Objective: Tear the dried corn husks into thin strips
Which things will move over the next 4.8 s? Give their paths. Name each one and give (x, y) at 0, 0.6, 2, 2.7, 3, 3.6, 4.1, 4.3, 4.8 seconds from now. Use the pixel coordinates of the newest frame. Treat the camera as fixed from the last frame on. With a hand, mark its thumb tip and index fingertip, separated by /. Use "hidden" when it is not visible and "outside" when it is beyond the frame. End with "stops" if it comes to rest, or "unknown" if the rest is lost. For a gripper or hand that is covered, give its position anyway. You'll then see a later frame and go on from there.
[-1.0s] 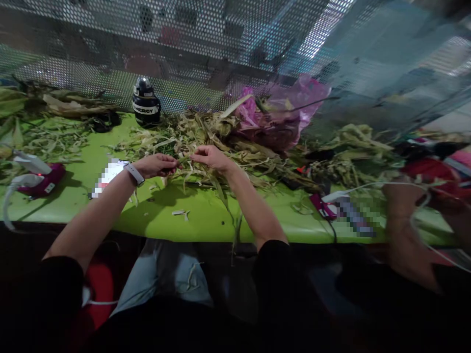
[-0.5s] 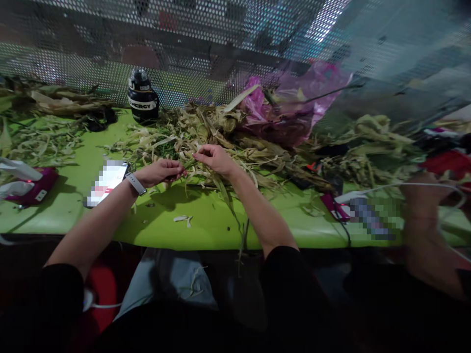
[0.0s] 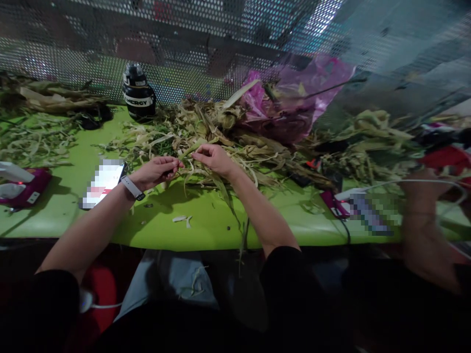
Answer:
pale green dried corn husk: (187, 157) (187, 145) (198, 169) (169, 188) (165, 194) (164, 186) (168, 188) stops
left hand: (181, 165)/(182, 168) (187, 162)/(188, 165) (192, 176)/(198, 174) (198, 165)/(198, 177) (197, 172)/(201, 181) (179, 156)/(178, 159) (182, 159)/(183, 161) (186, 162)/(187, 163) (187, 164)/(187, 166)
right hand: (191, 156)/(198, 159) (182, 159)/(183, 165) (207, 170)/(206, 176) (198, 165)/(201, 167) (201, 167)/(202, 169) (241, 115)/(234, 128) (188, 157)/(190, 164) (186, 158)/(184, 162) (187, 157)/(186, 162)

